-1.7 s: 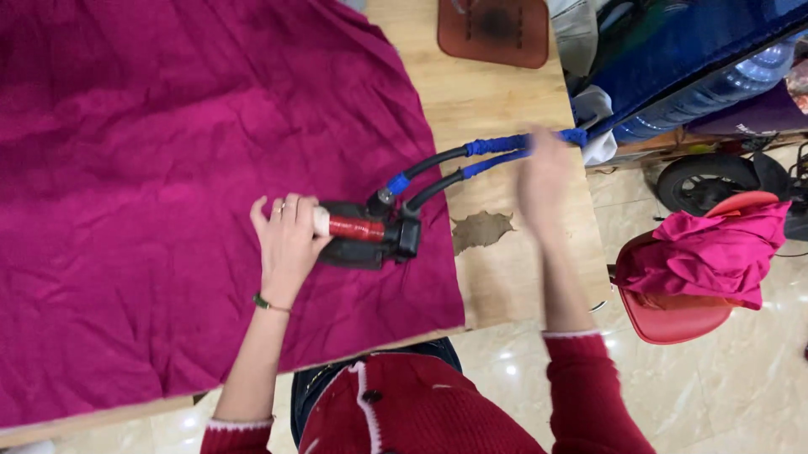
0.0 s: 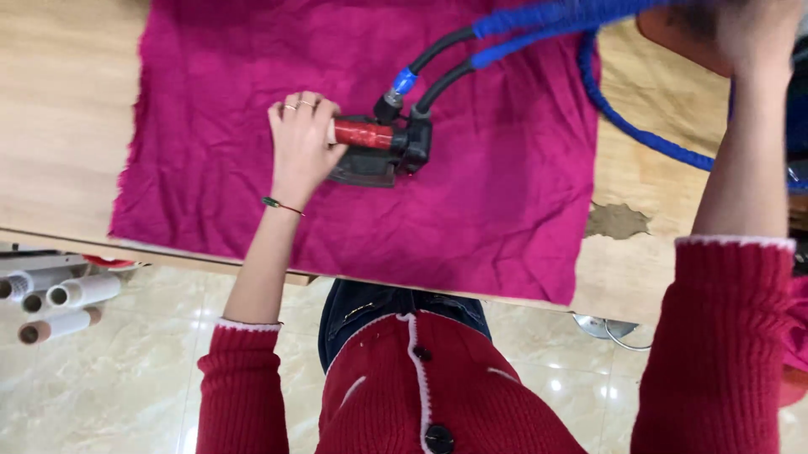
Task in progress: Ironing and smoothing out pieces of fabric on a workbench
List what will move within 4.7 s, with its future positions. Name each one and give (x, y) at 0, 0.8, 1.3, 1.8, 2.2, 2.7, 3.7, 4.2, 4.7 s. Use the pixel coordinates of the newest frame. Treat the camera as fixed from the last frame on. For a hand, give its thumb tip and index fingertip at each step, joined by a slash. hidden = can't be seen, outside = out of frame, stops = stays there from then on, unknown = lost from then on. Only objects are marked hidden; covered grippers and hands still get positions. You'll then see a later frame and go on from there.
steam iron with red handle: (360, 146) (339, 140) (356, 76) (346, 204) (337, 85) (342, 236) (343, 111) (345, 114) (360, 73)
left hand: (344, 143)/(336, 111) (235, 191)/(193, 171) (351, 232)/(334, 195) (303, 266)/(272, 238) (299, 272)/(288, 260) (301, 261)/(299, 256) (388, 237)/(379, 221) (185, 258)/(133, 279) (426, 273)/(424, 236)

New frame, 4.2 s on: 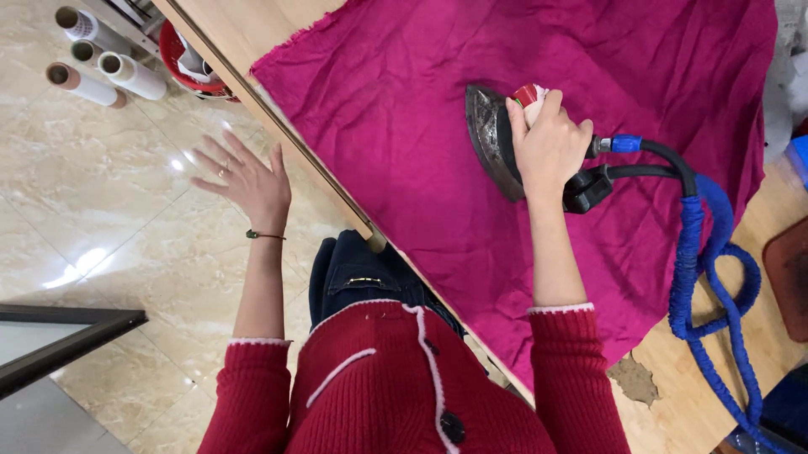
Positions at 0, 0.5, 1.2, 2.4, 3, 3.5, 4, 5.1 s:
steam iron with red handle: (520, 145) (550, 120) (468, 222) (454, 210) (458, 205) (459, 201) (462, 205) outside
left hand: (294, 148)/(240, 131) (471, 315)/(494, 285) (406, 239)/(410, 231) (424, 135)/(439, 128) (447, 125)/(460, 118) (445, 127)/(466, 111) (448, 123)/(465, 107) (405, 132)/(413, 90)
right hand: (505, 103)/(548, 106) (542, 69)/(589, 64) (436, 210)/(476, 195) (438, 186)/(479, 194) (440, 183)/(481, 189) (440, 183)/(475, 190) (474, 107)/(503, 88) outside

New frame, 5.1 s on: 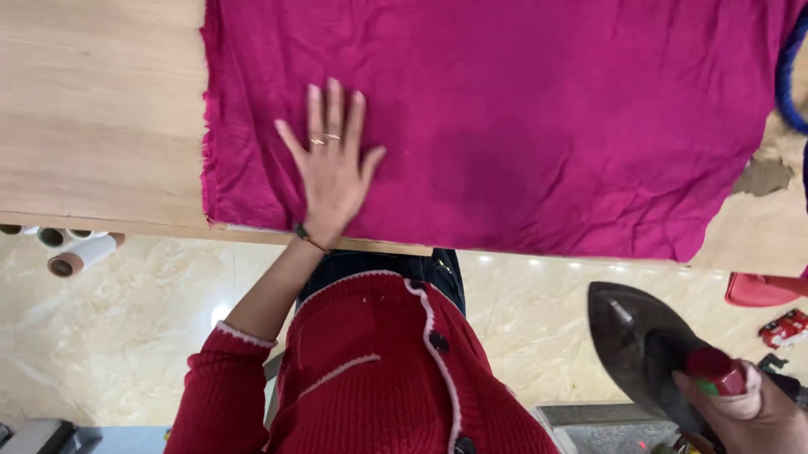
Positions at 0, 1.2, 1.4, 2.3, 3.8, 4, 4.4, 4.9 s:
steam iron with red handle: (675, 370) outside outside outside stops
large magenta fabric piece: (486, 107) (486, 107) (486, 107) (496, 56) (510, 33) (511, 44) (516, 47) (514, 52)
left hand: (388, 142)/(358, 88) (517, 187)/(512, 145) (483, 183)/(461, 157) (421, 219)/(418, 225) (470, 179)/(451, 171) (484, 173)/(481, 161) (494, 150)/(480, 134) (490, 155)/(465, 139)
right hand: (673, 376)/(699, 387) outside outside outside (504, 139)/(501, 112) (498, 159)/(493, 129) (502, 142)/(502, 138) (504, 128)/(512, 133)

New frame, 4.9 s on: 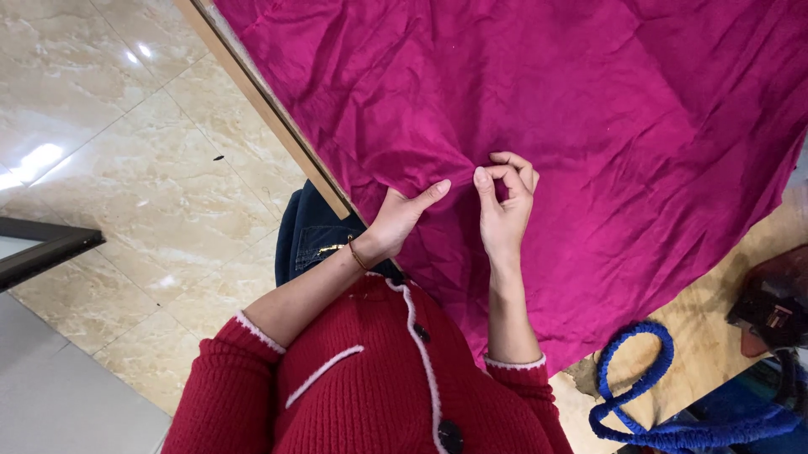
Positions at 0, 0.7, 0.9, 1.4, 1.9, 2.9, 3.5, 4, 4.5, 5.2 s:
large magenta fabric piece: (524, 132) (530, 132) (532, 139) (533, 171) (503, 160) (466, 159) (502, 142) (525, 121) stops
left hand: (453, 181)/(444, 159) (422, 180)/(417, 171) (385, 153)/(399, 155) (308, 55)/(296, 44) outside outside outside outside outside outside
right hand: (479, 169)/(480, 179) (481, 188)/(490, 174) (425, 266)/(446, 234) (450, 310)/(453, 309) (518, 351)/(529, 349) (546, 401)/(540, 410) (535, 385)/(544, 393) (537, 301)/(568, 309) (522, 259)/(560, 260) (571, 298)/(603, 298)

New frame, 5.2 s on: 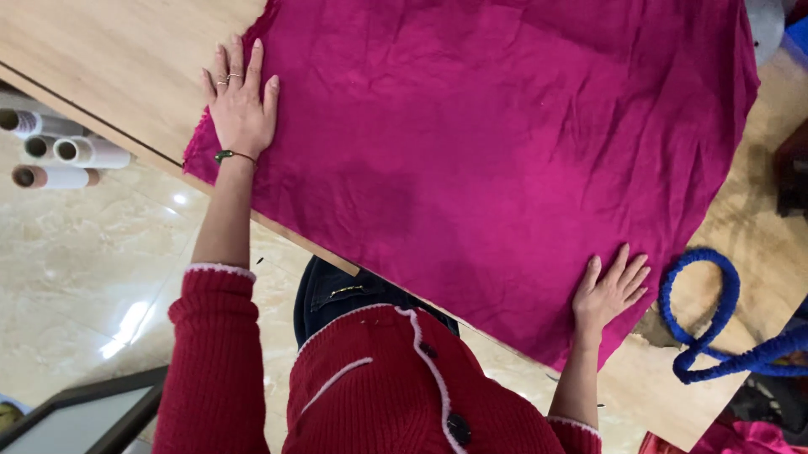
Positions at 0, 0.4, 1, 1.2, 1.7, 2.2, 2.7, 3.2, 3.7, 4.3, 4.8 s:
wooden drawer: (164, 168) (164, 168) (164, 168) (164, 168) (171, 146) (182, 147) (155, 183) (146, 195) (139, 156) (252, 212) (252, 212)
left hand: (274, 76)/(255, 40) (207, 76)/(195, 38) (27, 10)/outside (7, 67)/outside (174, 152)/(180, 149) (188, 176)/(189, 171) (157, 233)/(161, 229) (160, 265)/(167, 246) (182, 208)/(180, 207) (373, 413)/(378, 404) (361, 272)/(357, 268)
right hand: (596, 260)/(629, 248) (581, 245)/(617, 238) (363, 149)/(392, 123) (344, 159)/(377, 136) (318, 230)/(350, 208) (281, 338)/(296, 322) (232, 321)/(240, 303) (321, 344)/(323, 336) outside outside outside

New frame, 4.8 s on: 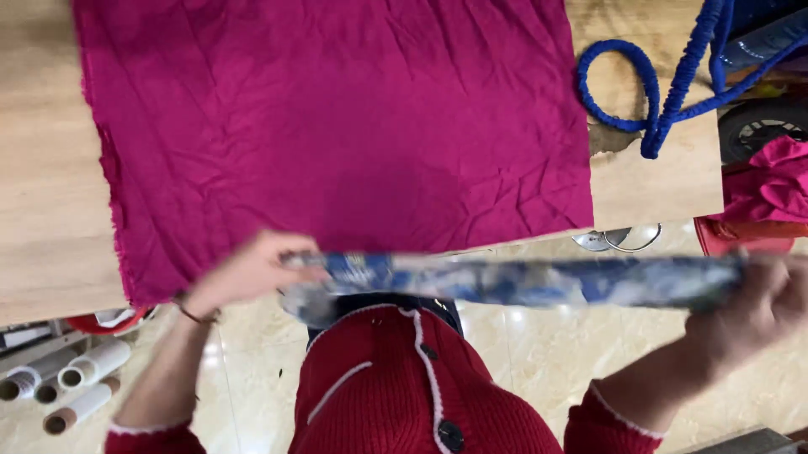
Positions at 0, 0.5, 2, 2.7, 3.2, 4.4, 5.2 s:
blue and white floral fabric: (511, 280) (451, 16) (498, 116) (504, 128) (502, 44) (435, 153) (435, 153)
right hand: (766, 260)/(750, 277) outside (523, 191)/(555, 137) (659, 62)/(678, 83) unknown

